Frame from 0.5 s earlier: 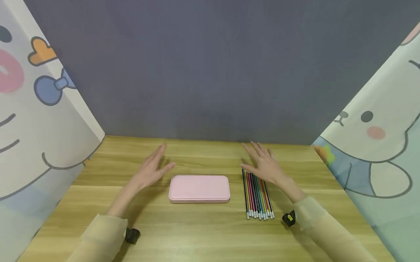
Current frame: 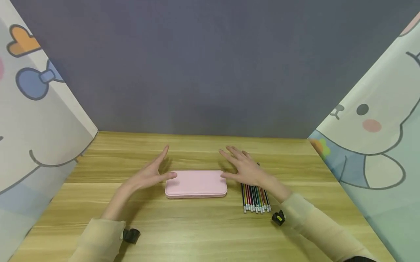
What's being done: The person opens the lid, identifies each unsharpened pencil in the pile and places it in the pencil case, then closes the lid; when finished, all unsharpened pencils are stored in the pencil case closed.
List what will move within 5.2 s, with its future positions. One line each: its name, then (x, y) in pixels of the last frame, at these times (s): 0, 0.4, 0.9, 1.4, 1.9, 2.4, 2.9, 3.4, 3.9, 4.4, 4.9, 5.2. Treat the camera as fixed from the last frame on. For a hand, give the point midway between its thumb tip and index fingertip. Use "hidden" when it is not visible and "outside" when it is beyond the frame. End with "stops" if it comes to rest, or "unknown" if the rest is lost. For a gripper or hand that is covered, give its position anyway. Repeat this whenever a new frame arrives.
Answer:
left hand: (168, 160) (170, 169) (171, 179) (173, 182) stops
right hand: (220, 164) (205, 180) (200, 188) (201, 185) stops

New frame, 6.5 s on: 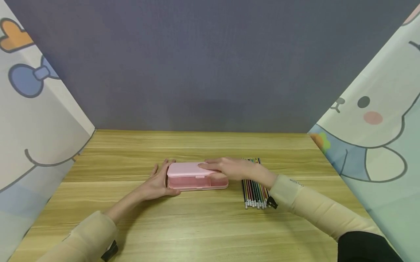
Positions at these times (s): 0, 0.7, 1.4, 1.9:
pink pencil case: (198, 176) (198, 176) (198, 172) (198, 167)
right hand: (202, 174) (203, 166) (206, 152) (205, 143)

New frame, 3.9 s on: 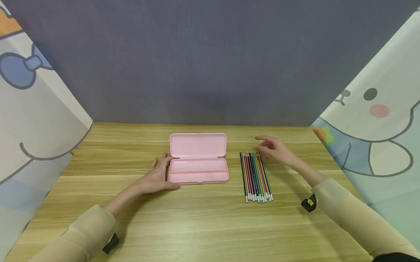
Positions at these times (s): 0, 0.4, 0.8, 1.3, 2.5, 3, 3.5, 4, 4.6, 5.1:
dark striped unsharpened pencil: (266, 176) (266, 176) (266, 176) (266, 176) (268, 175) (267, 175) (269, 175) (270, 174) (270, 166) (263, 152)
right hand: (258, 143) (265, 151) (269, 156) (271, 164) (267, 171) (267, 171) (268, 170) (271, 169) (272, 160) (264, 147)

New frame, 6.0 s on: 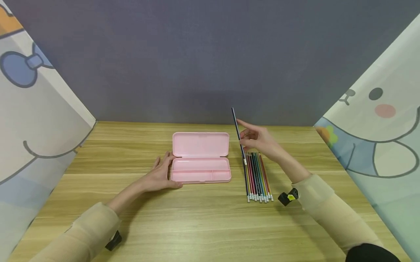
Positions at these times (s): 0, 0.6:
dark striped unsharpened pencil: (240, 136) (215, 138)
right hand: (239, 130) (213, 135)

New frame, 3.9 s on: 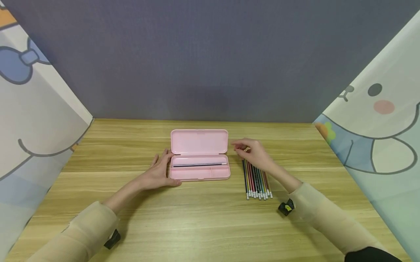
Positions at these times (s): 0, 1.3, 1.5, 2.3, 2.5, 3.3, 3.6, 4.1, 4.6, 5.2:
dark striped unsharpened pencil: (245, 174) (245, 174) (245, 174) (241, 173) (241, 173) (240, 172) (240, 172) (241, 172) (243, 168) (244, 157)
right hand: (234, 148) (245, 167) (245, 167) (242, 169) (242, 169) (242, 167) (241, 167) (242, 165) (242, 161) (244, 149)

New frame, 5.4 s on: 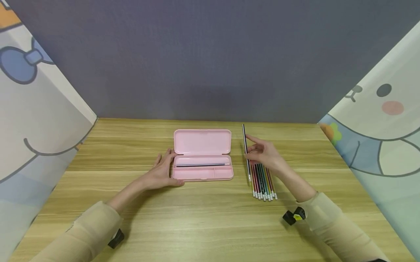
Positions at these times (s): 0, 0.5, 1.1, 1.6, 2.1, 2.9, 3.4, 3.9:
dark striped unsharpened pencil: (247, 153) (239, 143) (223, 135) (210, 141) (204, 151) (202, 160) stops
right hand: (247, 146) (240, 137) (221, 131) (207, 140) (201, 151) (200, 158) stops

